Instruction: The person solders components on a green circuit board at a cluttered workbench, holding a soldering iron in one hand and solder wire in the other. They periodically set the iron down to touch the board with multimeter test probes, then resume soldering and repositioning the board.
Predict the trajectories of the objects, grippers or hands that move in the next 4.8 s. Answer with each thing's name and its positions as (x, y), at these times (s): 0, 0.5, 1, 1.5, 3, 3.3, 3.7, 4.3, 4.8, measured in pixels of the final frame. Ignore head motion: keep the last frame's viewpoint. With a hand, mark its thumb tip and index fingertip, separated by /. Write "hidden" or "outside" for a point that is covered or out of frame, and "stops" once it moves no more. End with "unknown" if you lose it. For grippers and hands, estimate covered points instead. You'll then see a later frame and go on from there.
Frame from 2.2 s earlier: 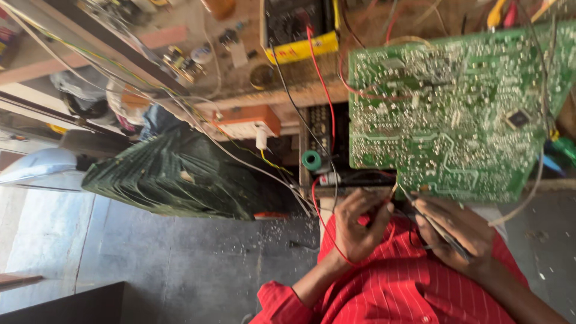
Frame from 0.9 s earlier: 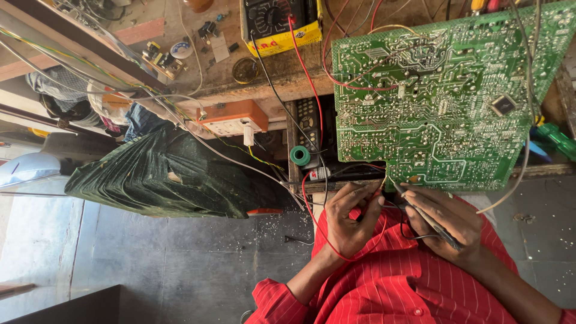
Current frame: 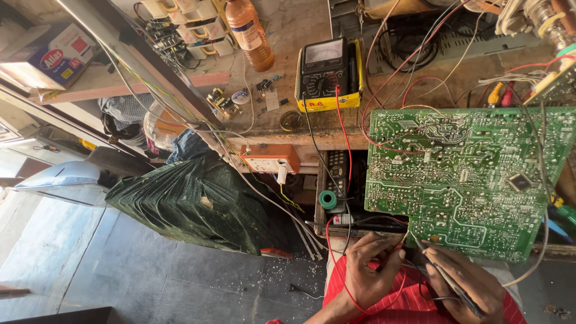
slim soldering iron with grey cord: (449, 279) (449, 279) (449, 278) (449, 279) (449, 277) (449, 276) (451, 278) (453, 278) (491, 277)
black multimeter probe: (418, 257) (417, 257) (417, 256) (417, 257) (418, 256) (419, 257) (419, 257) (420, 259) (456, 245)
right hand: (429, 264)/(430, 248) (429, 263)/(431, 246) (429, 264)/(430, 247) (430, 266)/(432, 250) (432, 265)/(434, 248) (431, 264)/(433, 247) (431, 264)/(432, 246) (435, 265)/(436, 248) (470, 266)/(469, 244)

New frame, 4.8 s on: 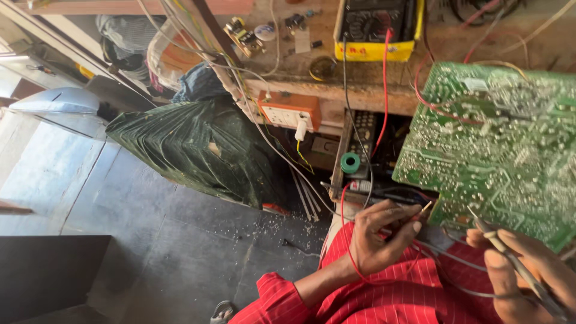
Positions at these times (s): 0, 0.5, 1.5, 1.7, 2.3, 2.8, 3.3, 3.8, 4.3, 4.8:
red multimeter probe: (416, 217) (411, 207) (402, 200) stops
slim soldering iron with grey cord: (517, 265) (413, 42) (363, 30) (363, 30) (357, 31) stops
black multimeter probe: (484, 228) (364, 76) (344, 62) (345, 61) (343, 60) stops
left hand: (415, 226)/(419, 208) (411, 216)/(413, 198) (405, 208)/(405, 190) stops
right hand: (495, 251)/(501, 229) (369, 63)/(370, 62) (344, 48)/(349, 47) (346, 45)/(350, 46) (344, 42)/(347, 43) (345, 39)/(347, 40) stops

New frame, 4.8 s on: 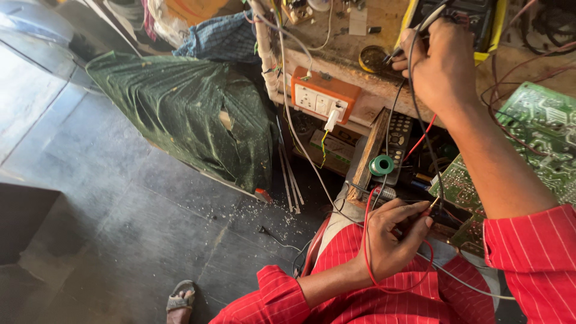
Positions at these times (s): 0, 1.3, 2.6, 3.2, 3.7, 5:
red multimeter probe: (425, 213) (444, 209) (474, 192) (490, 187) (528, 191) (555, 145)
slim soldering iron with grey cord: (423, 24) outside outside outside outside outside
black multimeter probe: (394, 55) outside outside outside outside hidden
left hand: (428, 221)/(427, 203) (448, 217)/(456, 197) (477, 196)/(487, 178) (500, 192)/(507, 172) (542, 185)/(568, 171) (531, 159)/(568, 146)
right hand: (405, 32)/(405, 38) outside outside outside outside outside

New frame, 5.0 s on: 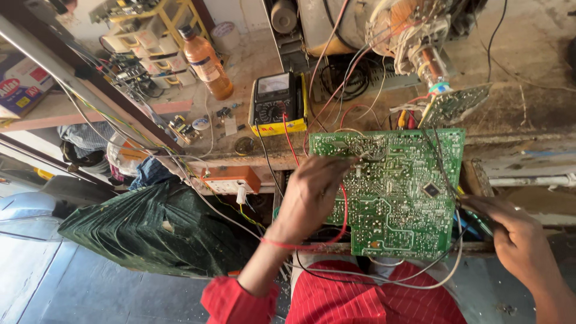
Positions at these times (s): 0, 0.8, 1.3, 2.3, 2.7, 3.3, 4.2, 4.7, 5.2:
red multimeter probe: (347, 162) (353, 161) (353, 157) (353, 154) (353, 153) (355, 154) (349, 153) (357, 153) (356, 154)
slim soldering iron with grey cord: (477, 214) (479, 214) (471, 212) (472, 213) (471, 213) (464, 216) hidden hidden hidden
large black-handled soldering iron: hidden hidden hidden hidden hidden hidden outside outside (548, 162)
left hand: (342, 176)/(353, 160) (340, 171)/(352, 159) (334, 163)/(354, 156) (332, 161)/(352, 152) (333, 159)/(353, 152) (337, 160)/(354, 153) (334, 161)/(355, 150) (341, 160)/(356, 151) (343, 156)/(358, 149)
right hand: (504, 225)/(472, 199) (494, 225)/(471, 200) (491, 225)/(469, 200) (489, 223)/(467, 202) (496, 226)/(474, 203) (494, 233)/(463, 221) outside unknown

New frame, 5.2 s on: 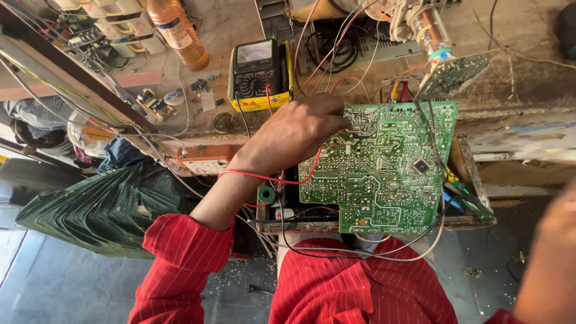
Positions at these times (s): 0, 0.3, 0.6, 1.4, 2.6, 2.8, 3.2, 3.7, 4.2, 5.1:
large black-handled soldering iron: (533, 136) (478, 147) (461, 140) (454, 137) (457, 138) (456, 138) stops
right hand: outside (518, 156)/(505, 165) (495, 146)/(491, 146) (490, 141)/(481, 143) (490, 147)/(486, 146) (491, 146)/(486, 145) (490, 146)/(484, 146) (491, 145)/(484, 144) (491, 146)/(486, 142) (491, 140)/(488, 146)

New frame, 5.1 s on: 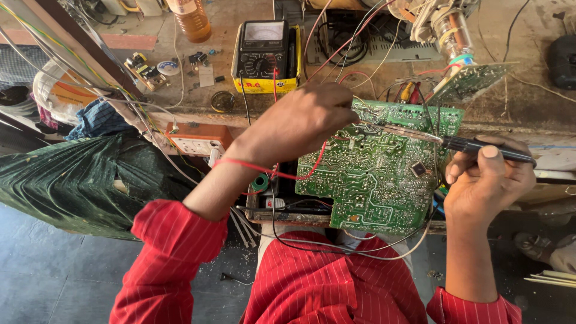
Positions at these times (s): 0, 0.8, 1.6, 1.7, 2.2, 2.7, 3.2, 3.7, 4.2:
red multimeter probe: (355, 124) (350, 218) (286, 260) stops
thin metal tweezers: hidden hidden hidden hidden hidden hidden hidden (382, 248) (339, 179)
left hand: (343, 122)/(352, 117) (345, 219)/(356, 210) (236, 270)/(244, 259) (309, 276)/(326, 261) (447, 259)/(457, 229) (450, 242)/(453, 226) (444, 250)/(443, 243) (389, 259)/(406, 247) (343, 186)/(349, 170)
right hand: (484, 152)/(481, 158) (493, 152)/(490, 152) (494, 155)/(480, 165) (496, 152)/(482, 166) (495, 149)/(486, 155) (490, 142)/(483, 154) (491, 140)/(486, 147) (480, 144)/(471, 148) (478, 144)/(470, 147)

